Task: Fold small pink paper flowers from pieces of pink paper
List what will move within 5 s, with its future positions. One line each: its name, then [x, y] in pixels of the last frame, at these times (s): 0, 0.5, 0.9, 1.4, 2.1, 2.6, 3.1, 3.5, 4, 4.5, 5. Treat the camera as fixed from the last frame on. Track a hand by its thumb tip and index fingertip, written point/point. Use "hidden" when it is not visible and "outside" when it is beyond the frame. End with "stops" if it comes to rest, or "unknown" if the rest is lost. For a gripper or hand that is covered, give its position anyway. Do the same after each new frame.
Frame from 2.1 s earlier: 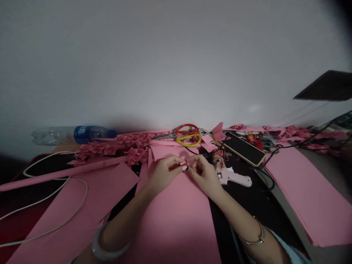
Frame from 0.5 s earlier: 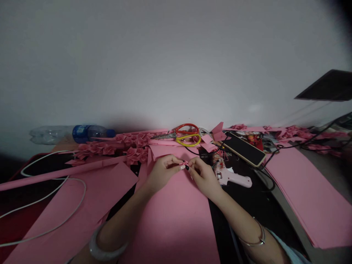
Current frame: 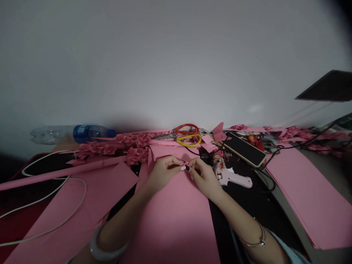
small pink paper flower: [185, 165] [185, 166] [185, 166] [185, 167] [185, 167] [185, 167] [184, 165] [179, 160] stops
left hand: [184, 167]/[186, 165] [185, 168]/[185, 165] [185, 169]/[185, 166] [185, 169]/[185, 167] [184, 169]/[185, 167] [184, 169]/[185, 168] [186, 167]/[183, 165] [182, 162]/[178, 160] stops
right hand: [189, 168]/[189, 169] [188, 167]/[189, 170] [189, 168]/[190, 170] [189, 167]/[190, 170] [188, 168]/[190, 170] [188, 168]/[190, 170] [188, 167]/[188, 168] [180, 188]/[182, 191] [179, 201]/[184, 201] [181, 187]/[188, 184] [182, 189]/[183, 180]

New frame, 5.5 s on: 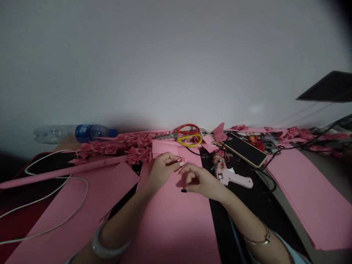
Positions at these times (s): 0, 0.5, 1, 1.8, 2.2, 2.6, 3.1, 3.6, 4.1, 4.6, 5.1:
right hand: [182, 191]/[180, 176] [188, 170]/[192, 181] [185, 197]/[190, 189] [186, 176]/[192, 175] [186, 179]/[184, 178] [186, 177]/[191, 184] [188, 170]/[199, 179] [188, 172]/[199, 181] [187, 174]/[192, 179] [188, 173]/[188, 177] [193, 166]/[198, 179]

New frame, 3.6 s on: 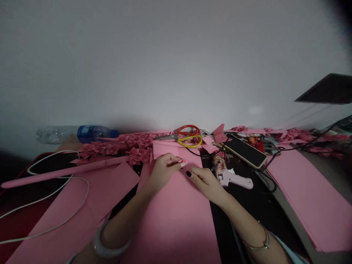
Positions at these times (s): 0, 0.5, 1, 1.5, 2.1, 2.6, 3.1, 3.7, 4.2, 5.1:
right hand: [188, 173]/[200, 182] [188, 174]/[192, 180] [188, 173]/[188, 177] [193, 166]/[199, 180] [197, 164]/[195, 166] [198, 165]/[190, 163] [196, 165]/[191, 162] [199, 163]/[196, 160] [199, 163]/[196, 159] [193, 169]/[190, 165]

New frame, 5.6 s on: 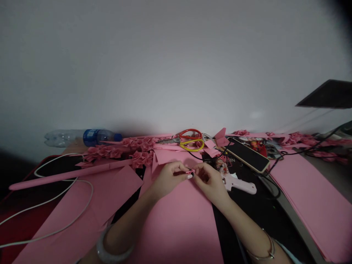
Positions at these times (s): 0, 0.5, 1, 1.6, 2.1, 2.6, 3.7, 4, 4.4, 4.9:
small pink paper flower: [191, 173] [191, 173] [191, 173] [190, 172] [189, 170] [189, 170] [190, 172] [190, 175] [158, 174] hidden
left hand: [192, 175]/[188, 174] [191, 175]/[188, 176] [190, 175]/[190, 176] [191, 174]/[189, 172] [190, 168]/[187, 166] [188, 164]/[189, 166] [194, 170]/[192, 165] [196, 174]/[193, 172] [165, 167]/[162, 161] unknown
right hand: [194, 174]/[192, 172] [195, 174]/[193, 173] [195, 174]/[193, 173] [194, 173]/[193, 172] [196, 172]/[193, 167] [197, 171]/[193, 166] [205, 166]/[199, 159] [206, 166]/[200, 160] [205, 166]/[200, 161] [198, 170]/[198, 177]

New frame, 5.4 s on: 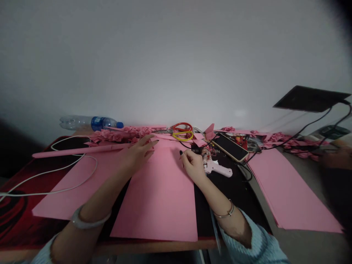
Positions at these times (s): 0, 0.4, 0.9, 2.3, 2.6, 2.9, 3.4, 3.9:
small pink paper square: [166, 144] [170, 148] [171, 150] [170, 166] stops
left hand: [152, 150]/[158, 143] [159, 153]/[164, 153] [165, 155]/[162, 137] unknown
right hand: [182, 154]/[181, 162] [184, 150]/[182, 147] [181, 154]/[182, 143] [167, 165]/[171, 165] [167, 163]/[168, 164] [168, 163]/[173, 166] [169, 163]/[174, 164] [170, 160]/[173, 166]

